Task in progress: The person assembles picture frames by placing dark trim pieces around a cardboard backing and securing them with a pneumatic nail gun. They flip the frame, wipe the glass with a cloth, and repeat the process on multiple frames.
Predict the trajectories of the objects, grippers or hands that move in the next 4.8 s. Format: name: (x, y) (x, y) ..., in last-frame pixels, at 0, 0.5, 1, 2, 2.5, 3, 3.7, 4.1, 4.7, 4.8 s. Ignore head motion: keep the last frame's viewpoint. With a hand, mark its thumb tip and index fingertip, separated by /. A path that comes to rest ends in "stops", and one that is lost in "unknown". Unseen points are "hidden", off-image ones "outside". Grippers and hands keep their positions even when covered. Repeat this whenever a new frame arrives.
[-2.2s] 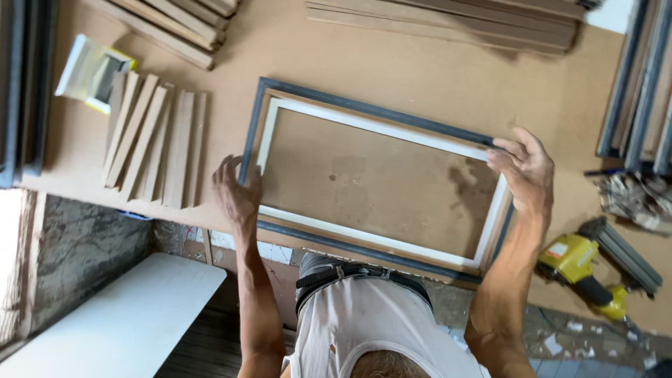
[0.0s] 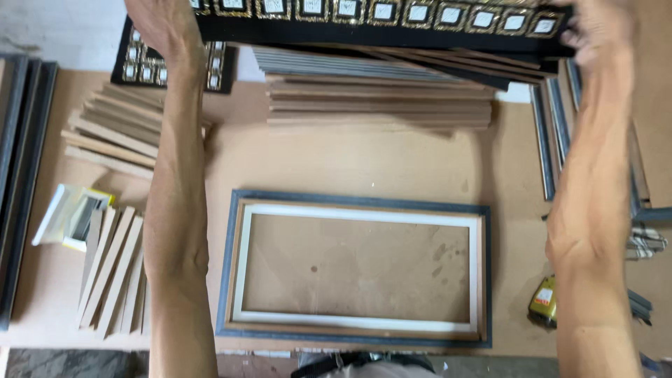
dark gray picture frame with white inner border: (357, 269) (357, 269) (357, 269) (353, 260) (346, 262) (372, 255) (368, 267) (369, 268) (366, 265) (364, 262)
brown backing board with black and gold calligraphy front: (373, 16) (358, 167) (349, 226) (352, 259) (345, 260) (370, 253) (364, 265) (364, 266) (363, 264) (361, 260)
right hand: (549, 6)/outside (531, 192)/(533, 176) (474, 258)/(476, 234) (462, 299)/(484, 277) (457, 296)/(485, 274) (460, 334)/(478, 305) (456, 343)/(479, 313) (453, 351)/(482, 321) stops

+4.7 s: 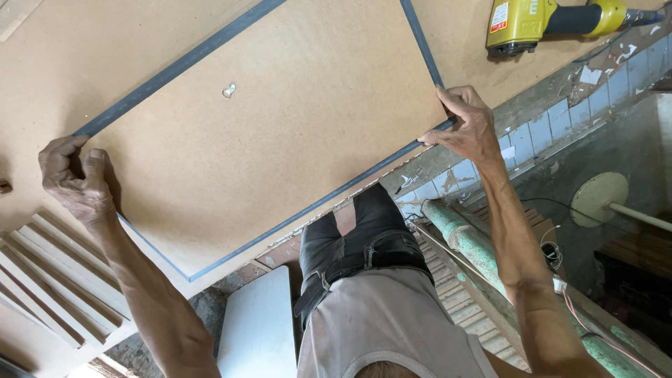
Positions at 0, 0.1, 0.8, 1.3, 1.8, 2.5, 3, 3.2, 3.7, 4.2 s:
dark gray picture frame with white inner border: (262, 121) (259, 118) (265, 128) (264, 126) (252, 127) (253, 139) stops
brown backing board with black and gold calligraphy front: (262, 121) (259, 118) (266, 128) (264, 126) (252, 127) (255, 141) stops
yellow pneumatic nail gun: (546, 19) (546, 19) (546, 19) (546, 19) (546, 19) outside (516, 98) (510, 111) (513, 112) (478, 25)
left hand: (98, 145)/(78, 133) (101, 159)/(55, 142) (228, 250)/(176, 249) (236, 242)/(187, 244) (304, 175)/(252, 140) (407, 18)/outside (410, 34)/outside (415, 29)/outside (417, 23)/outside (393, 19)/outside
right hand: (421, 139)/(436, 89) (422, 140)/(439, 88) (371, 25)/outside (371, 24)/outside (399, 63)/(414, 17) (532, 32)/outside (525, 138)/(510, 99) (523, 147)/(505, 110) (534, 146)/(511, 108) (513, 75)/(506, 39)

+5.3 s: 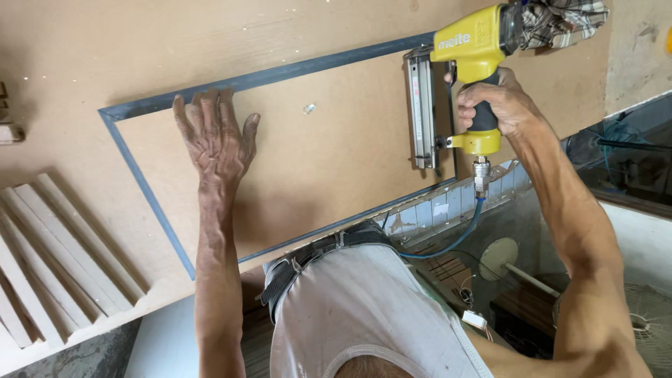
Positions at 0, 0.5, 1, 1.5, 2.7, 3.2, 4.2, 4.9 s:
yellow pneumatic nail gun: (467, 84) (464, 84) (392, 97) (390, 97) (234, 120) (197, 147) (234, 221) (298, 236)
left hand: (260, 117)/(227, 90) (253, 127)/(221, 103) (260, 125)/(228, 99) (263, 125)/(229, 98) (213, 147)/(154, 119) (212, 183)/(179, 170) (232, 229)/(207, 224) (242, 238)/(222, 226)
right hand: (466, 101)/(452, 78) (460, 110)/(453, 90) (395, 127)/(386, 102) (394, 132)/(386, 108) (271, 154)/(253, 128) (239, 169)/(216, 144) (271, 231)/(247, 211) (328, 245)/(303, 227)

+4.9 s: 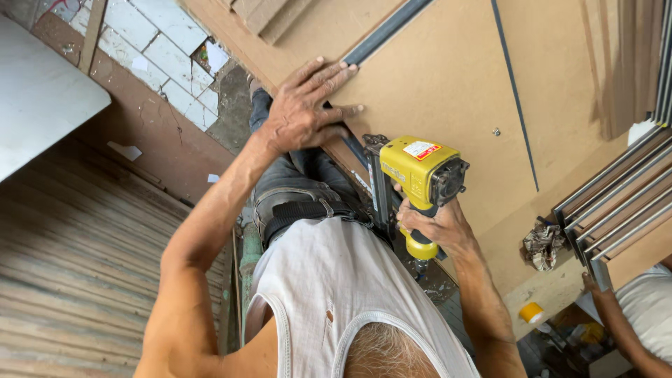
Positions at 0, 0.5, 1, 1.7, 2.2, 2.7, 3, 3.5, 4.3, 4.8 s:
dark gray picture frame with white inner border: (441, 105) (441, 105) (441, 105) (441, 105) (441, 105) (441, 105) (441, 105) (441, 105) (466, 264) (619, 275)
brown backing board with black and gold calligraphy front: (441, 105) (441, 105) (441, 105) (441, 105) (441, 105) (441, 105) (441, 105) (441, 105) (457, 256) (616, 271)
yellow pneumatic nail gun: (415, 189) (404, 196) (425, 241) (431, 261) (447, 292) (446, 297) (452, 299) (484, 264) (487, 262) (489, 261)
left hand: (346, 130)/(360, 107) (342, 123)/(361, 105) (361, 151)/(375, 131) (378, 187)/(401, 179) (398, 210)/(415, 202) (402, 226)/(416, 221) (405, 227)/(418, 218) (402, 151)/(425, 116) (533, 152)/(549, 117) (503, 259)/(519, 253)
right hand: (402, 215)/(401, 185) (387, 214)/(389, 187) (399, 256)/(406, 230) (395, 270)/(401, 251) (412, 297)/(420, 280) (408, 303)/(415, 287) (420, 303)/(426, 286) (467, 242)/(478, 239) (392, 332)/(390, 335) (546, 298)/(546, 301)

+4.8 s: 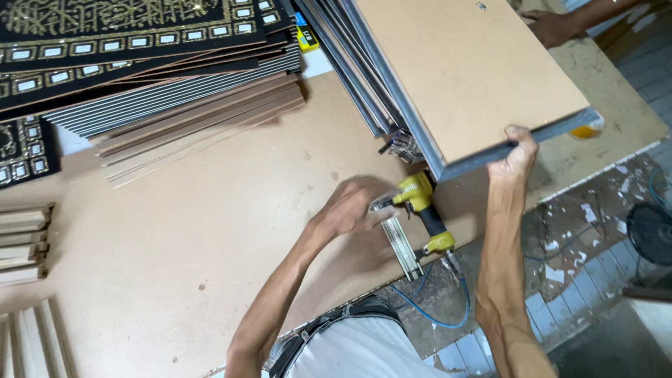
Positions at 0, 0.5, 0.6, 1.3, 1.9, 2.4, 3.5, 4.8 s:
dark gray picture frame with white inner border: (467, 58) (428, 20) (400, 30) hidden hidden hidden hidden hidden
brown backing board with black and gold calligraphy front: (467, 58) (429, 19) (404, 27) hidden hidden hidden hidden hidden
dark gray picture frame with white inner border: hidden hidden outside outside outside outside (163, 252) (223, 260)
left hand: (389, 211)/(391, 187) (263, 312)/(254, 300) (228, 317)/(220, 307) outside outside outside outside/(54, 323) (72, 359)/(54, 363)
right hand: (515, 127)/(520, 127) (476, 62)/(471, 75) (464, 72)/(460, 79) (27, 302)/(24, 296) outside (119, 250)/(107, 230) (339, 179)/(312, 156) (371, 195)/(372, 186)

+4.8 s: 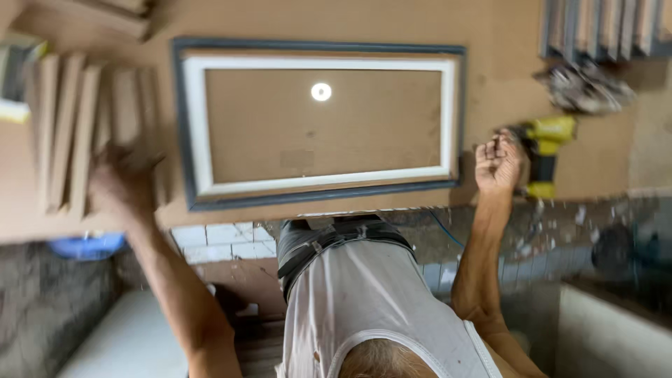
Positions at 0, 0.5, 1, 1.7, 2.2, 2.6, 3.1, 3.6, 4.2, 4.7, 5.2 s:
yellow pneumatic nail gun: (541, 152) (530, 154) (543, 166) (415, 83) (239, 58) (240, 56) (254, 98) (247, 116) (349, 114) (543, 180) (539, 173)
dark gray picture frame with white inner border: (320, 123) (320, 123) (324, 114) (304, 120) (307, 124) (306, 126) (308, 127) (306, 125) (304, 116) (315, 124) (318, 124)
short wooden strip: hidden (112, 140) (178, 103) (193, 114) (197, 118) (199, 120) (204, 134) (195, 136) (191, 132) (180, 112) (180, 112)
left hand: (136, 152)/(120, 149) (124, 145)/(125, 145) (181, 129)/(176, 123) (196, 122)/(191, 120) (206, 129)/(196, 122) (208, 130)/(200, 124) (215, 148)/(199, 139) (216, 164)/(202, 157) (210, 162)/(200, 155) (185, 148)/(168, 155) (178, 138)/(157, 142)
right hand: (503, 128)/(505, 118) (575, 163)/(554, 157) (582, 155)/(570, 155) (434, 96)/(434, 84) (268, 72)/(277, 67) (273, 66)/(271, 57) (285, 111)/(285, 102) (273, 126)/(277, 122) (372, 128)/(374, 122) (581, 185)/(576, 191) (458, 183)/(464, 172)

